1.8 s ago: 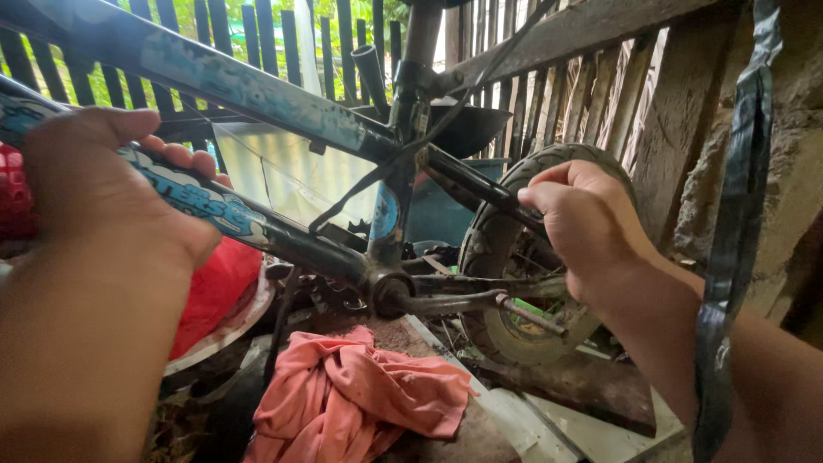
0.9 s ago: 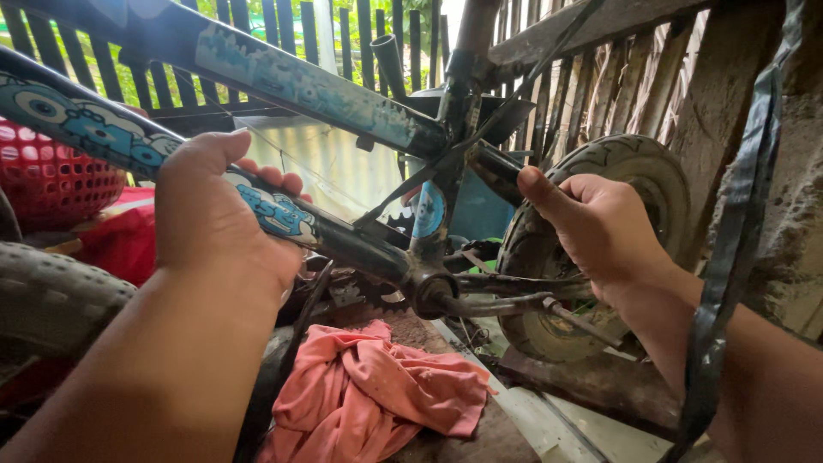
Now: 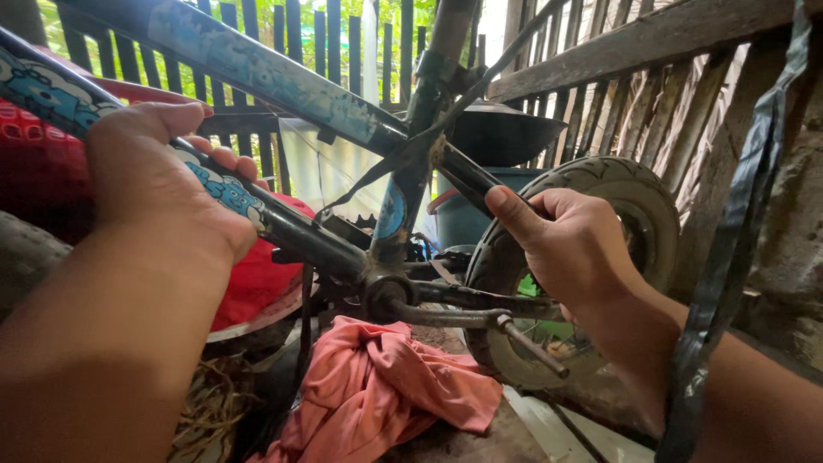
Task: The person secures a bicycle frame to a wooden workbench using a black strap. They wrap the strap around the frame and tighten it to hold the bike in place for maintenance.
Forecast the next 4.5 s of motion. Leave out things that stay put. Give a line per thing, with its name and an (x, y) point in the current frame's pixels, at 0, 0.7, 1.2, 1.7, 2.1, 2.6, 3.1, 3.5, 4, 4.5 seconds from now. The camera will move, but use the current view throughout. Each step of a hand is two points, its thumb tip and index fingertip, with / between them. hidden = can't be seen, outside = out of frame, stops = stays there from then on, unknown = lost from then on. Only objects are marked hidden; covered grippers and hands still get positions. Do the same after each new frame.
black and blue child's bicycle: (395, 212) (398, 219) (398, 215) (391, 210) (396, 203) (393, 209) (398, 208) (397, 208) (413, 208) (428, 210)
left hand: (188, 114)/(170, 114) (185, 111)/(177, 111) (182, 111)/(168, 120) (176, 128)/(167, 142) (174, 132)/(172, 146) (173, 124)/(185, 141) (202, 127)/(191, 138) (236, 144)/(229, 152) (256, 155)/(256, 164) (273, 156)/(273, 160)
right hand: (497, 196)/(510, 235) (516, 213)/(533, 249) (523, 202)/(536, 233) (517, 193)/(541, 237) (523, 182)/(543, 223) (514, 196)/(524, 233) (510, 200)/(533, 237) (511, 204)/(531, 244) (528, 213)/(548, 240) (545, 214)/(558, 244)

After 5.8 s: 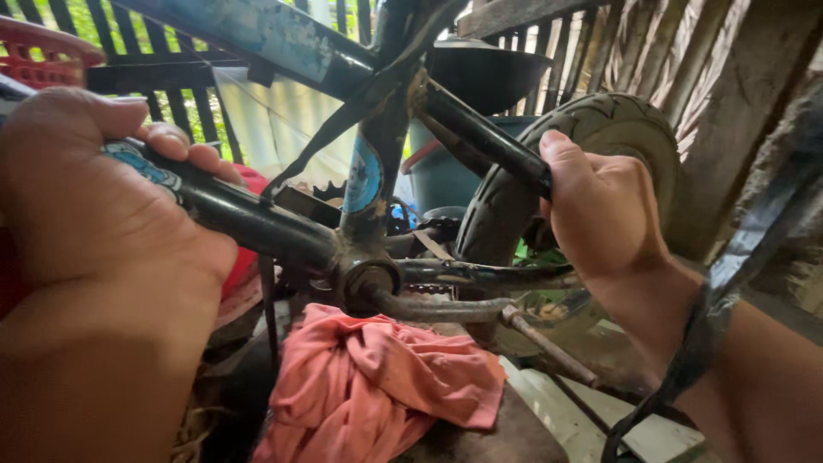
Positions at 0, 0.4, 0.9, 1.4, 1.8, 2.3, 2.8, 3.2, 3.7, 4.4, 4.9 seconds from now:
black and blue child's bicycle: (369, 180) (346, 159) (352, 176) (351, 179) (356, 178) (370, 126) (368, 138) (366, 162) (370, 175) (359, 163) (312, 150)
thick wooden board: (469, 441) (469, 441) (469, 441) (469, 441) (469, 441) (469, 441) (469, 441) (469, 441) (469, 441) (490, 459) (450, 447)
left hand: (133, 92)/(127, 128) (92, 91)/(103, 105) (103, 98)/(110, 118) (125, 94)/(143, 124) (237, 202)/(227, 203) (430, 169)/(426, 174) (486, 95)/(480, 133) (491, 97)/(471, 122) (515, 99)/(494, 112) (511, 84)/(484, 101) (460, 67)/(440, 76)
right hand: (554, 137)/(540, 202) (551, 112)/(536, 181) (546, 137)/(534, 201) (546, 148)/(529, 202) (540, 144)/(524, 195) (541, 143)/(529, 199) (543, 151)/(518, 192) (599, 189)/(587, 193) (646, 311)/(635, 316) (492, 400)/(536, 454) (510, 384)/(492, 404)

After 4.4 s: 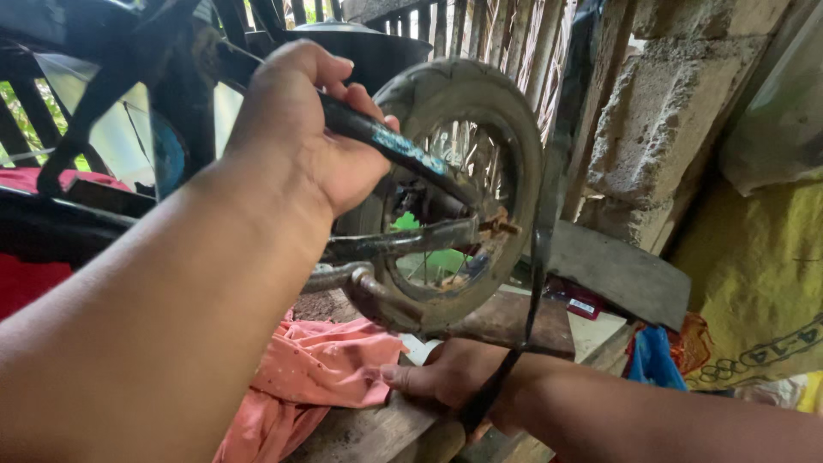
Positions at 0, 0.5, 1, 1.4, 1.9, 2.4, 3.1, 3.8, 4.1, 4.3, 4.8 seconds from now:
black and blue child's bicycle: (183, 152) (124, 141) (29, 112) (23, 109) (58, 118) (136, 121) (160, 123) (179, 129) (171, 121) (173, 128) (162, 112)
salmon pink cloth: (309, 379) (309, 379) (309, 379) (309, 379) (309, 379) (309, 379) (396, 353) (429, 363) (359, 375) (328, 400) (339, 388)
thick wooden board: (373, 424) (335, 422) (357, 417) (380, 406) (422, 400) (487, 382) (552, 335) stops
left hand: (337, 57)/(316, 76) (280, 41)/(264, 52) (195, 12)/(192, 22) (178, 15)/(186, 32) (216, 22)/(205, 38) (285, 26)/(269, 38) (306, 33)/(294, 44) (317, 33)/(305, 44) (313, 28)/(302, 42) (310, 29)/(301, 46) (300, 34)/(303, 55)
right hand: (380, 370)/(429, 410) (395, 352)/(383, 374) (394, 361)/(381, 368) (419, 352)/(411, 361) (468, 341)/(452, 348) (507, 314)/(501, 325) (432, 343)/(420, 312) (464, 373)/(438, 336) (389, 389)/(345, 348) (384, 397)/(350, 347) (449, 203)/(447, 201)

